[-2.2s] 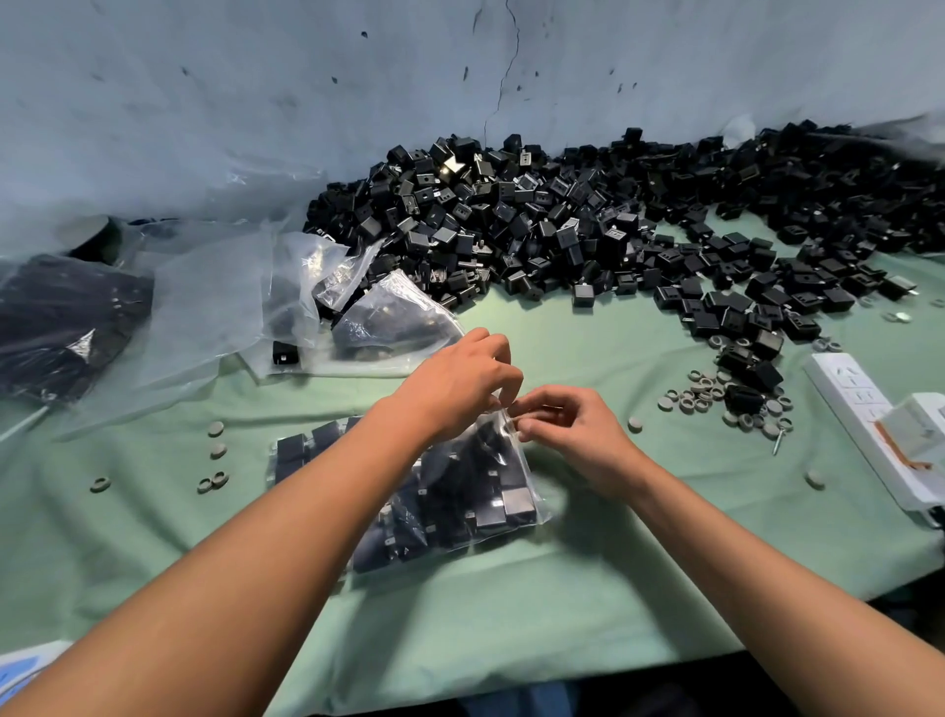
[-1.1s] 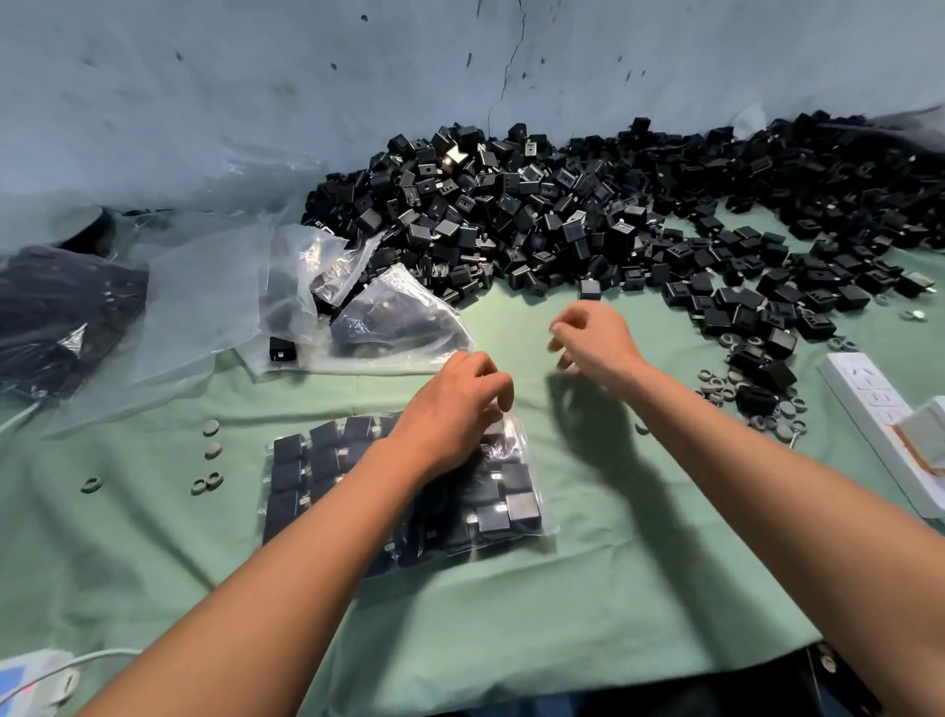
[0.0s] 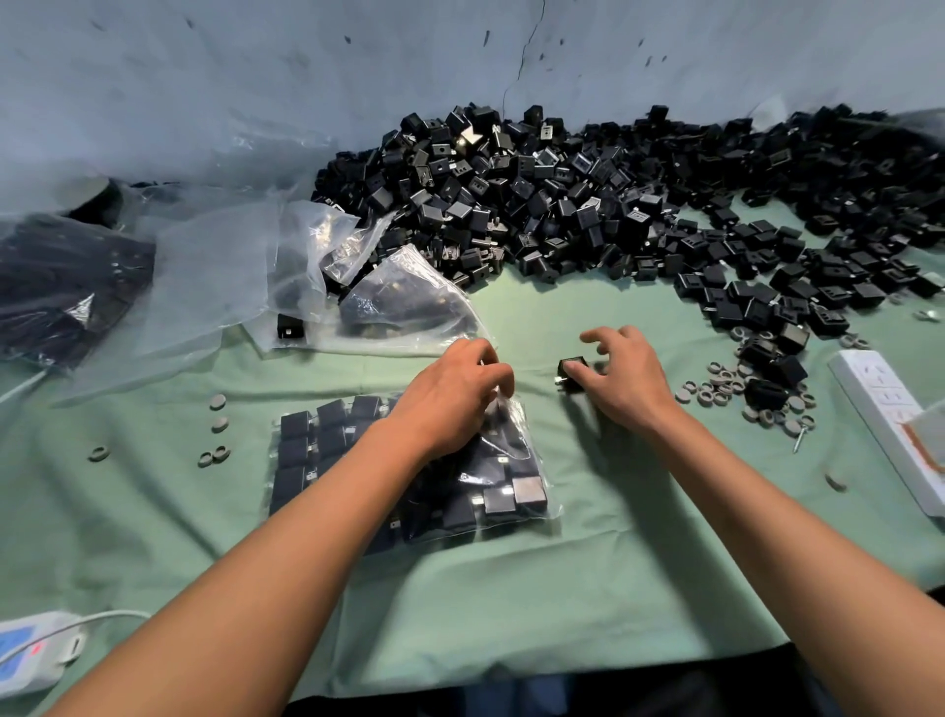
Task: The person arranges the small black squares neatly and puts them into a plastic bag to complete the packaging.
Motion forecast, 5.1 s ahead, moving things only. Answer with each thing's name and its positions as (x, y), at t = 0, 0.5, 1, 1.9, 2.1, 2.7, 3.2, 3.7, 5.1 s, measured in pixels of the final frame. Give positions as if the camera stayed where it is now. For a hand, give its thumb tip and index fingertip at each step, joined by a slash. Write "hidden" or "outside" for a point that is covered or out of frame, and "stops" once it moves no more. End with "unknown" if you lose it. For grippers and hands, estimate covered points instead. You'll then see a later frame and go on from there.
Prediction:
small black square: (571, 373) (549, 397) hidden hidden hidden hidden (532, 393) (545, 395) (544, 382)
left hand: (495, 392)/(511, 385) (480, 439)/(468, 430) (482, 448)/(462, 436) (421, 480)/(417, 456) (421, 478)/(418, 457) (422, 457)/(401, 422) (415, 452)/(393, 400) (463, 434)/(436, 375) (421, 423)/(384, 372)
right hand: (564, 365)/(579, 346) (531, 380)/(549, 387) (495, 392)/(518, 401) (503, 386)/(529, 392) (501, 389)/(529, 394) (504, 386)/(530, 393) (536, 397)/(539, 382) (556, 409)/(550, 378) (495, 408)/(522, 419)

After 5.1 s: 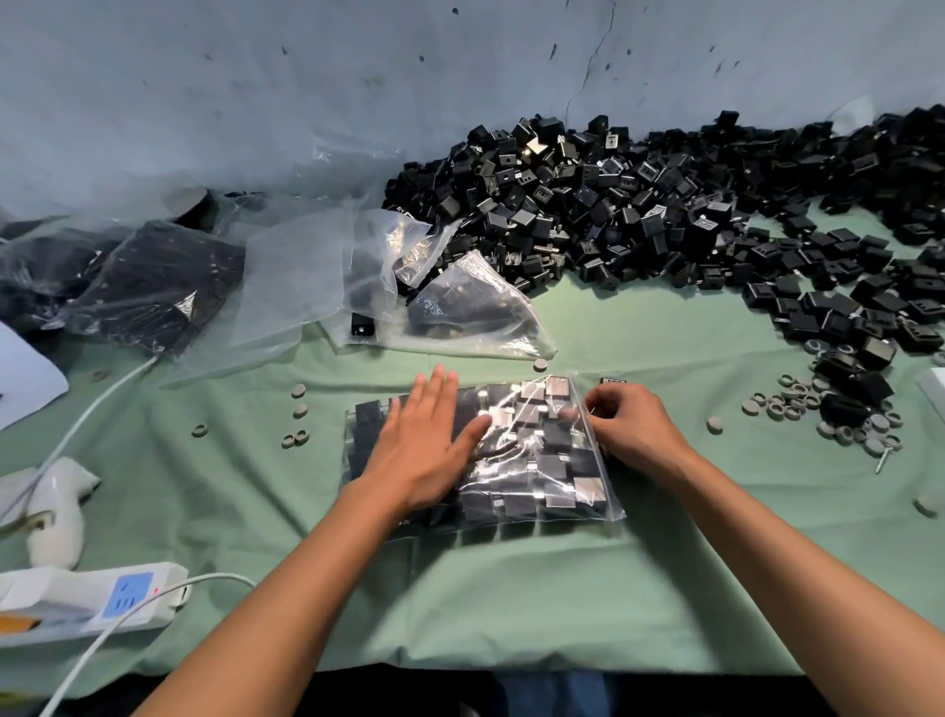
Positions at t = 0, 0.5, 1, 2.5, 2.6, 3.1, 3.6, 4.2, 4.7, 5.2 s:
small black square: (610, 383) (610, 383) (610, 383) (610, 383) (610, 383) (610, 383) (610, 383) (610, 383) (610, 383) (639, 396)
left hand: (487, 419)/(451, 369) (409, 420)/(386, 380) (421, 424)/(395, 380) (563, 419)/(549, 368) (558, 421)/(545, 372) (571, 421)/(550, 371) (568, 422)/(552, 372) (571, 423)/(550, 372) (575, 432)/(550, 378) (595, 432)/(604, 419)
right hand: (555, 410)/(582, 422) (553, 399)/(582, 424) (562, 406)/(581, 425) (584, 420)/(569, 403) (596, 439)/(588, 417) (578, 448)/(593, 432) (586, 461)/(589, 435) (595, 502)/(579, 436) (622, 433)/(605, 418) (621, 410)/(631, 379)

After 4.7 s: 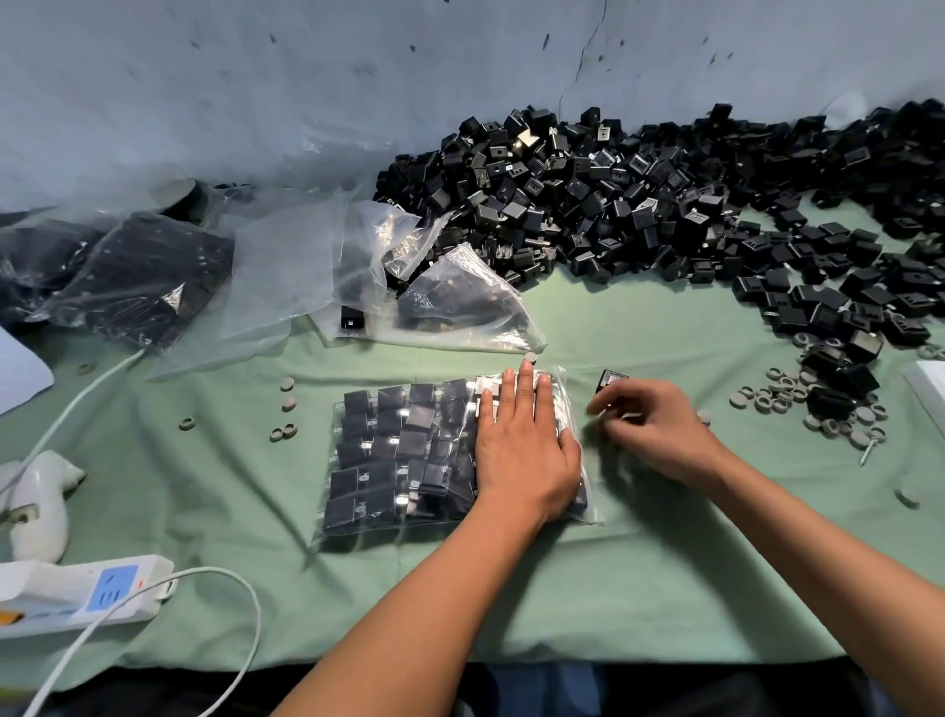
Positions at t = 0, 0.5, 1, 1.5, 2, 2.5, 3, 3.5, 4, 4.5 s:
small black square: (610, 383) (626, 389) (589, 415) hidden hidden hidden hidden hidden hidden hidden
left hand: (564, 424)/(539, 371) (583, 424)/(592, 412) (567, 405)/(571, 405) (550, 400)/(564, 389) (555, 402)/(559, 389) (558, 420)/(561, 394) (523, 451)/(560, 389) (531, 427)/(546, 383) (551, 416)/(558, 364) (548, 421)/(557, 364)
right hand: (611, 425)/(593, 410) (610, 403)/(621, 372) (599, 433)/(585, 400) (560, 425)/(575, 414) (602, 380)/(593, 364) (621, 295)/(587, 247) (581, 329)/(589, 280) (563, 450)/(582, 449) (560, 456)/(589, 437) (588, 344)/(596, 320)

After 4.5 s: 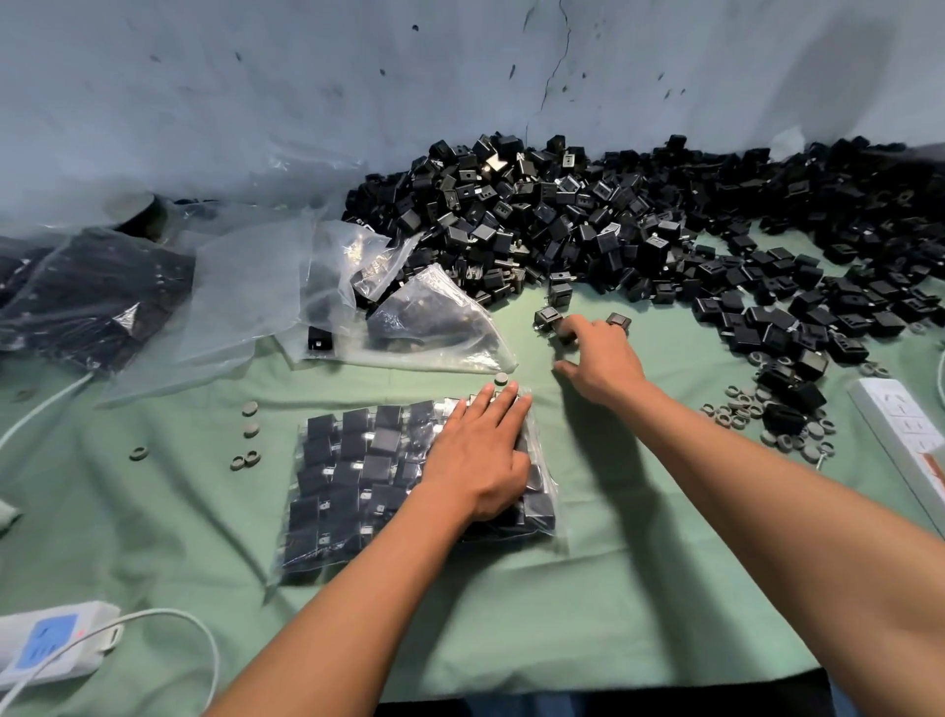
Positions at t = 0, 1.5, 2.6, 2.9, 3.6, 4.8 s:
small black square: (565, 334) (568, 422) hidden hidden hidden hidden
small black square: (619, 322) (619, 322) (619, 322) (619, 322) (551, 376) hidden
left hand: (518, 443)/(526, 385) (518, 413)/(531, 408) (507, 387)/(514, 386) (506, 391)/(515, 389) (515, 407)/(516, 399) (504, 390)/(516, 388)
right hand: (557, 364)/(564, 341) (568, 445)/(569, 415) (550, 400)/(546, 388) (568, 360)/(568, 357) (566, 386)/(558, 367) (540, 397)/(534, 397)

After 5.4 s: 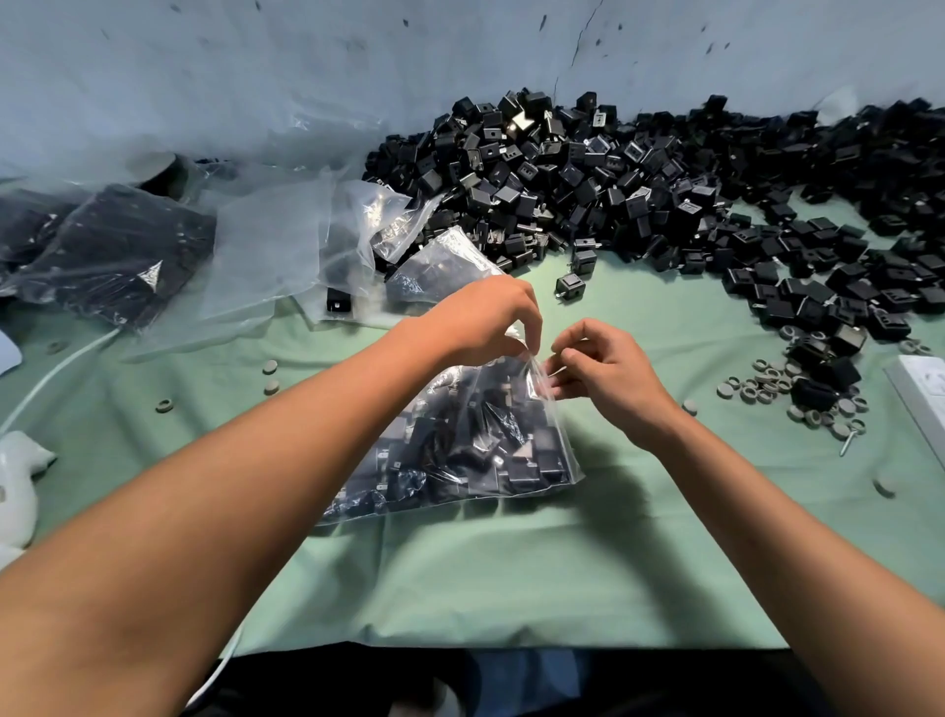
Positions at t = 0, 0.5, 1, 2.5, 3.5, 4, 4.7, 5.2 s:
small black square: (569, 287) (569, 287) (569, 287) (566, 387) hidden hidden hidden hidden
right hand: (566, 359)/(555, 357) (552, 366)/(543, 359) (554, 378)/(542, 367) (540, 416)/(538, 388) (524, 398)/(527, 383) (502, 407)/(508, 395) (483, 392)/(516, 403) (583, 303)/(584, 269)

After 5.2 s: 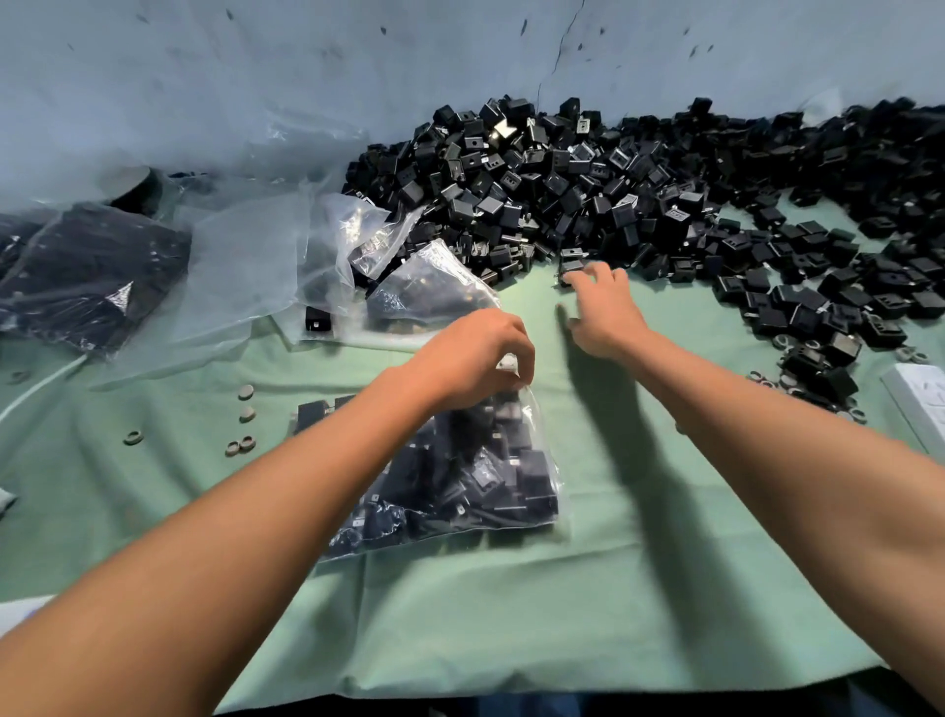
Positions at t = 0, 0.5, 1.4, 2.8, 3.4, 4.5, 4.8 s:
small black square: (570, 272) (569, 307) hidden hidden hidden hidden hidden
small black square: (571, 256) (571, 256) (571, 256) (562, 383) (556, 377) hidden hidden
left hand: (521, 383)/(527, 383) (522, 388)/(522, 383) (510, 370)/(518, 368) (522, 400)/(524, 393) (523, 401)/(523, 391) (516, 372)/(520, 365) (512, 373)/(520, 365)
right hand: (571, 315)/(571, 280) (555, 324)/(559, 312) (502, 418)/(508, 410) (550, 389)/(544, 369) (552, 373)/(562, 364) (507, 407)/(491, 410) (520, 389)/(496, 393)

